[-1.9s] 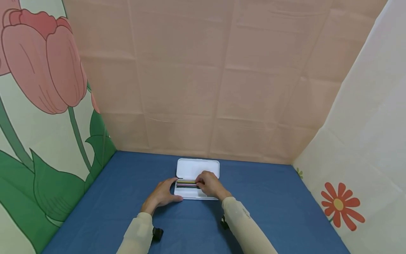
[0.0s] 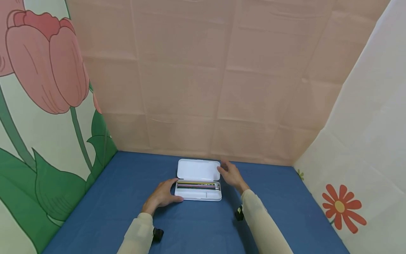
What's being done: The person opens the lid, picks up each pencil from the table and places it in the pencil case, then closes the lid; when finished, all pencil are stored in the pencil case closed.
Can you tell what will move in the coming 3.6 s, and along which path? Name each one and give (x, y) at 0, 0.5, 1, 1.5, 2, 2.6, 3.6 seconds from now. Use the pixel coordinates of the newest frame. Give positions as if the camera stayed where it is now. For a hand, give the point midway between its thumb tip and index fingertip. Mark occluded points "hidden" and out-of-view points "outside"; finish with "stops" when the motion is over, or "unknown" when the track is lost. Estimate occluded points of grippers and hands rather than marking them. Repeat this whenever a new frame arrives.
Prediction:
white hinged pencil case: (199, 180) (198, 180) (199, 182) (199, 186) stops
left hand: (177, 189) (177, 189) (176, 186) (179, 182) (181, 180) (181, 185) (181, 185)
right hand: (216, 164) (217, 164) (214, 168) (215, 175) (214, 185) (212, 189) (211, 189)

